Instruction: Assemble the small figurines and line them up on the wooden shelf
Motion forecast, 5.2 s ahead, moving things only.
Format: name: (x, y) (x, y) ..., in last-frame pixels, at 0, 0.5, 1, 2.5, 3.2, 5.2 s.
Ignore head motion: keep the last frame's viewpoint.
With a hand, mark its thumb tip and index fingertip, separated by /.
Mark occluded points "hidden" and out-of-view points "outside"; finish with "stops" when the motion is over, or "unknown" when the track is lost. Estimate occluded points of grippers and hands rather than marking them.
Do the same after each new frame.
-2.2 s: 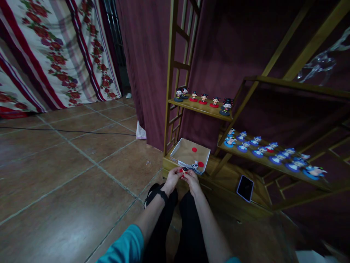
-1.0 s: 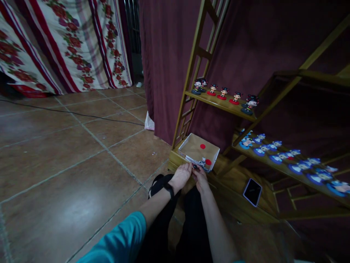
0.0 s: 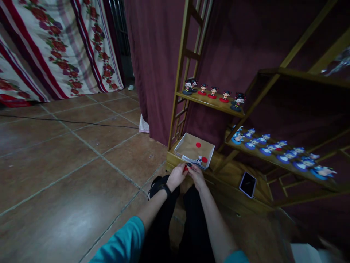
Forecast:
black-haired figurine on red base: (187, 167) (187, 167) (186, 166) (187, 165) (189, 167) (199, 93)
right hand: (189, 168)/(189, 165) (188, 168)/(189, 163) (187, 167)/(188, 163) (189, 167)/(188, 165) (188, 168)/(188, 165) (197, 94)/(198, 93)

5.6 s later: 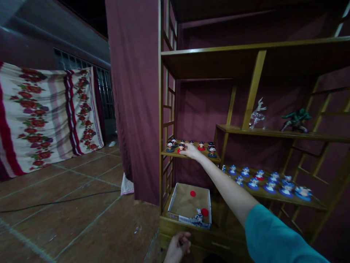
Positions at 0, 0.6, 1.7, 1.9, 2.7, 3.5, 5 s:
small white and black figurine: (199, 213) (199, 213) (199, 213) (199, 213) (191, 201) (182, 197) (191, 196)
round red base: (205, 212) (205, 212) (205, 212) (205, 212) hidden (197, 205) (186, 199)
left hand: (191, 242)/(189, 236) (188, 239)/(189, 236) (180, 223)/(179, 221) (186, 204)/(185, 203) (190, 199)/(189, 198) (182, 197)/(182, 195) (187, 203)/(186, 196)
right hand: (180, 153)/(180, 150) (179, 153)/(180, 148) (210, 215)/(207, 212) (206, 208)/(203, 206) (190, 200)/(189, 198) (195, 202)/(195, 201) (192, 192)/(191, 192)

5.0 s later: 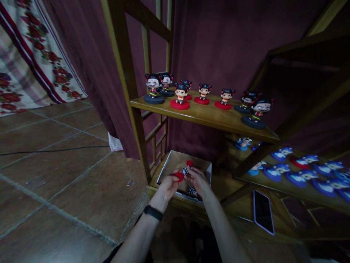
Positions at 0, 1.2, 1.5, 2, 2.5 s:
left hand: (180, 181)/(179, 171) (186, 176)/(184, 174) (185, 175)/(184, 174) (183, 174)/(182, 174) (182, 175)/(181, 175)

